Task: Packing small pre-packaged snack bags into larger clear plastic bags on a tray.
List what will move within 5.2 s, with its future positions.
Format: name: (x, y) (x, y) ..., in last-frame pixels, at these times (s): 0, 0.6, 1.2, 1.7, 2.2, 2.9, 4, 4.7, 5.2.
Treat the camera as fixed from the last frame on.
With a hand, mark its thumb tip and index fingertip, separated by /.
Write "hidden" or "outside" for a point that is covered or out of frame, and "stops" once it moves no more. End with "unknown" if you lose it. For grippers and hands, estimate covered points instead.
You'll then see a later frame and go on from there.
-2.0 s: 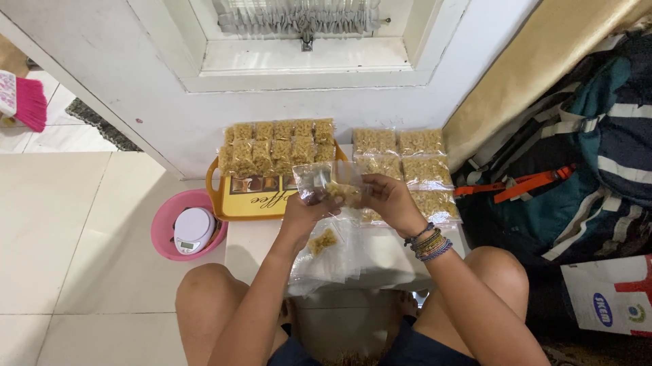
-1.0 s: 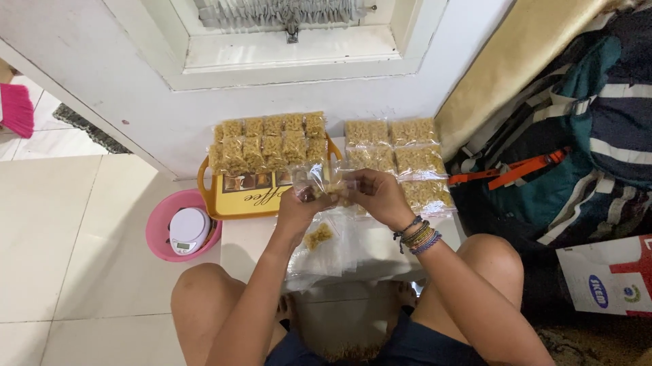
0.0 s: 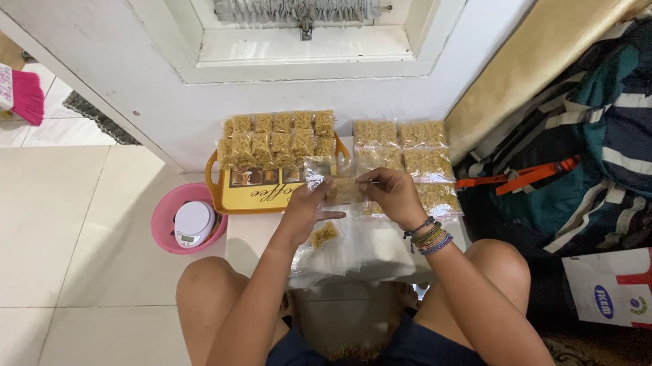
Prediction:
large clear zip bag: (331, 183) (336, 186) (340, 187) (342, 185) (310, 160) (280, 144) (282, 152) (306, 170) (310, 171)
small yellow snack packet: (344, 190) (339, 198) (341, 198) (343, 196) (304, 172) (275, 166) (277, 168) (303, 185) (307, 187)
small yellow snack packet: (325, 146) (325, 146) (325, 146) (325, 146) (325, 146) (324, 146) (357, 155) (369, 165) (380, 168)
left hand: (327, 181)/(331, 183) (327, 174)/(342, 182) (348, 214)/(347, 191) (337, 182)/(348, 188) (312, 182)/(307, 174) (282, 175)/(279, 164) (279, 174)/(278, 164) (309, 190)/(305, 194) (312, 188)/(308, 189)
right hand: (362, 188)/(360, 179) (355, 199)/(354, 187) (360, 197)/(353, 191) (357, 199)/(355, 189) (362, 176)/(362, 168) (321, 155)/(323, 150) (358, 163)/(367, 156) (368, 173)/(378, 160) (385, 160)/(380, 166)

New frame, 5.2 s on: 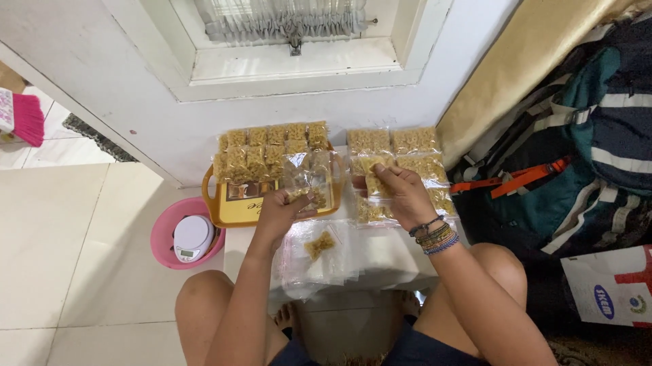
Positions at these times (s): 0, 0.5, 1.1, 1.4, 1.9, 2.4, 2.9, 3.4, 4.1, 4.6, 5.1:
large clear zip bag: (308, 180) (309, 180) (310, 182) (314, 186) (323, 194) (329, 193) (331, 197) stops
small yellow snack packet: (306, 196) (307, 198) (309, 198) (315, 203) (324, 211) (326, 209) (329, 214) stops
small yellow snack packet: (375, 175) (371, 177) (369, 175) (360, 181) (347, 188) (345, 188) (338, 194) (336, 192) (333, 194) (332, 199) (326, 195)
left hand: (310, 197)/(306, 198) (306, 201)/(306, 198) (307, 201)/(307, 196) (316, 206)/(317, 199) (316, 186)/(321, 200) (309, 180)/(319, 196) (320, 180)/(330, 197) (313, 184)/(324, 202) (316, 170)/(330, 201) (313, 172)/(319, 220) (327, 204)/(333, 198)
right hand: (379, 166)/(376, 172) (366, 181)/(379, 175) (371, 188)/(373, 184) (365, 191)/(365, 176) (365, 190)/(360, 179) (377, 169)/(359, 178) (360, 200)/(350, 190) (365, 198)/(355, 185) (368, 208)/(354, 193) (368, 200)/(350, 195) (365, 212)/(352, 196)

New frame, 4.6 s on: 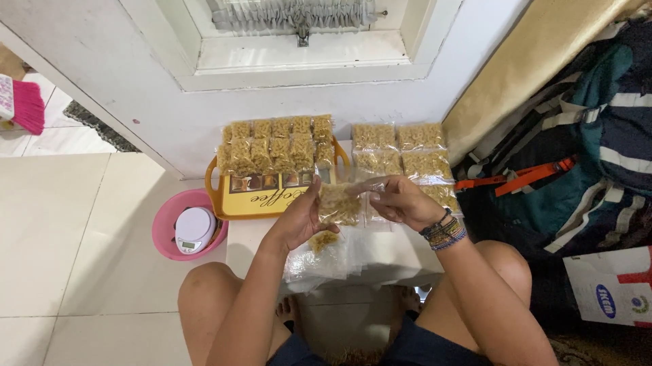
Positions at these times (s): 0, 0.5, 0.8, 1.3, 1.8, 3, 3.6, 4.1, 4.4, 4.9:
large clear zip bag: (338, 196) (332, 196) (328, 193) (330, 197) (331, 198) (264, 167) (258, 159) (273, 164) (275, 169) (294, 177)
small yellow snack packet: (338, 213) (334, 211) (332, 210) (334, 215) (335, 216) (275, 185) (267, 179) (279, 185) (282, 188) (300, 193)
small yellow snack packet: (337, 194) (329, 190) (325, 186) (328, 192) (329, 193) (252, 163) (244, 154) (257, 158) (260, 165) (285, 171)
small yellow snack packet: (324, 151) (324, 151) (324, 151) (324, 151) (324, 151) (324, 151) (318, 152) (343, 163) (362, 168) (367, 172)
left hand: (317, 166)/(323, 215) (330, 199)/(336, 193) (332, 198)/(333, 188) (332, 201)/(333, 192) (340, 201)/(336, 197) (270, 163)/(257, 154) (249, 156)/(255, 170) (259, 164)/(264, 175) (271, 163)/(262, 184) (292, 163)/(284, 182)
right hand: (372, 195)/(354, 191) (369, 207)/(355, 191) (366, 203)/(354, 188) (360, 202)/(354, 189) (356, 200)/(354, 192) (341, 170)/(336, 160) (310, 159)/(319, 147) (347, 174)/(349, 158) (362, 181)/(366, 159) (367, 174)/(372, 166)

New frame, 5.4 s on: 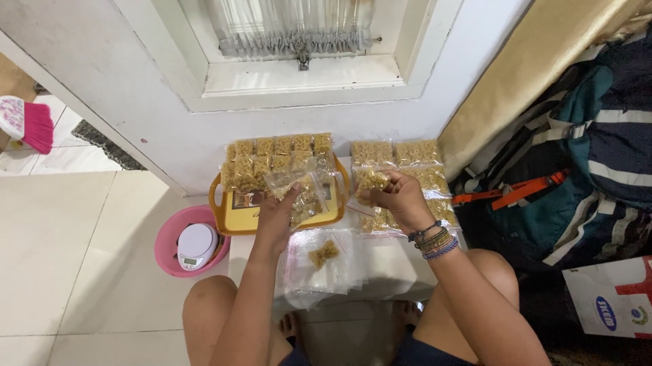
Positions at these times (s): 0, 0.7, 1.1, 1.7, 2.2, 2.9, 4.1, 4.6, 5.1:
large clear zip bag: (300, 193) (300, 192) (301, 192) (301, 194) (306, 195) (311, 198) (328, 209) (333, 211) (337, 213)
small yellow snack packet: (306, 208) (307, 208) (307, 208) (308, 210) (310, 211) (315, 213) (328, 225) (334, 227) (338, 230)
small yellow snack packet: (291, 188) (292, 188) (293, 187) (294, 188) (298, 188) (306, 191) (328, 206) (331, 210) (334, 216)
small yellow snack packet: (370, 186) (370, 183) (372, 184) (376, 192) (371, 192) (382, 193) (376, 200) (365, 205) (359, 199)
left hand: (297, 186)/(291, 203) (301, 185)/(298, 197) (297, 192)/(296, 197) (301, 186)/(299, 197) (300, 192)/(297, 201) (304, 192)/(299, 202) (316, 202)/(320, 199) (323, 199)/(327, 199) (328, 196)/(335, 197)
right hand: (365, 192)/(370, 177) (372, 188)/(374, 178) (376, 188)/(380, 181) (372, 180)/(374, 181) (376, 176)/(373, 184) (377, 188)/(388, 194) (383, 192)/(382, 188) (379, 200)/(371, 192) (379, 204)/(373, 186)

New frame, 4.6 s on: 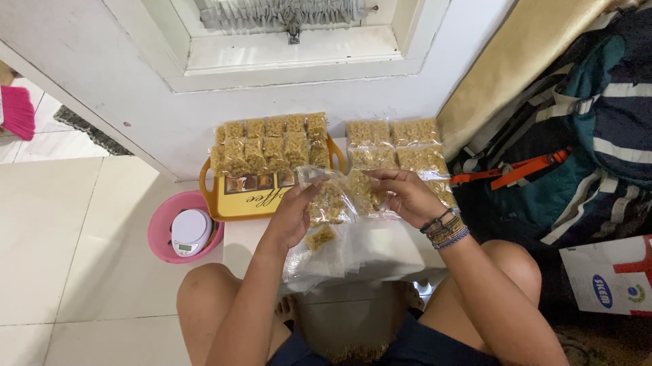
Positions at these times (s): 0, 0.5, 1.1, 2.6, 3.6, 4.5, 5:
large clear zip bag: (328, 195) (332, 198) (336, 198) (339, 209) stops
small yellow snack packet: (329, 212) (333, 215) (337, 215) (341, 227) stops
small yellow snack packet: (326, 194) (329, 201) (334, 202) (337, 212) stops
small yellow snack packet: (362, 189) (355, 183) (349, 184) (332, 194) stops
left hand: (317, 184)/(321, 183) (322, 180)/(330, 181) (320, 178)/(324, 191) (336, 193)/(333, 200) (333, 176)/(329, 190) (338, 200)/(338, 194) (341, 201)/(339, 193)
right hand: (376, 183)/(368, 175) (376, 188)/(370, 169) (374, 185)/(382, 172) (358, 204)/(347, 193) (368, 196)/(364, 188) (362, 195)/(361, 185) (362, 195)/(364, 191)

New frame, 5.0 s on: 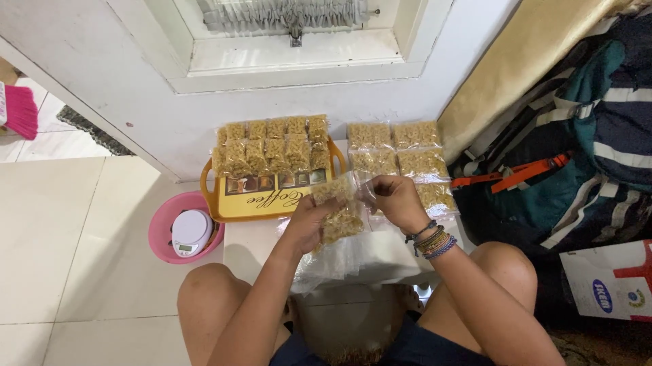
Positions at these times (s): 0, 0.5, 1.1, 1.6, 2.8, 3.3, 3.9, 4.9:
large clear zip bag: (339, 206) (335, 203) (336, 203) (336, 203) (342, 200) (325, 192) (341, 194) (351, 189)
small yellow snack packet: (343, 225) (340, 221) (341, 221) (342, 221) (346, 219) (333, 210) (351, 212) (362, 205)
small yellow snack packet: (338, 207) (334, 205) (335, 205) (335, 205) (341, 202) (324, 196) (341, 198) (348, 195)
small yellow snack packet: (331, 190) (326, 187) (328, 186) (328, 187) (336, 182) (314, 180) (330, 182) (335, 186)
left hand: (342, 202)/(340, 193) (335, 191)/(331, 188) (339, 196)/(333, 190) (339, 195)/(332, 191) (324, 179)/(330, 186) (325, 184)/(318, 179) (327, 187)/(327, 194) (355, 209)/(343, 190)
right hand: (362, 196)/(364, 192) (365, 205)/(364, 182) (359, 199)/(361, 188) (359, 199)/(361, 187) (365, 194)/(364, 184) (370, 171)/(375, 162) (363, 184)/(358, 180) (371, 176)/(366, 174)

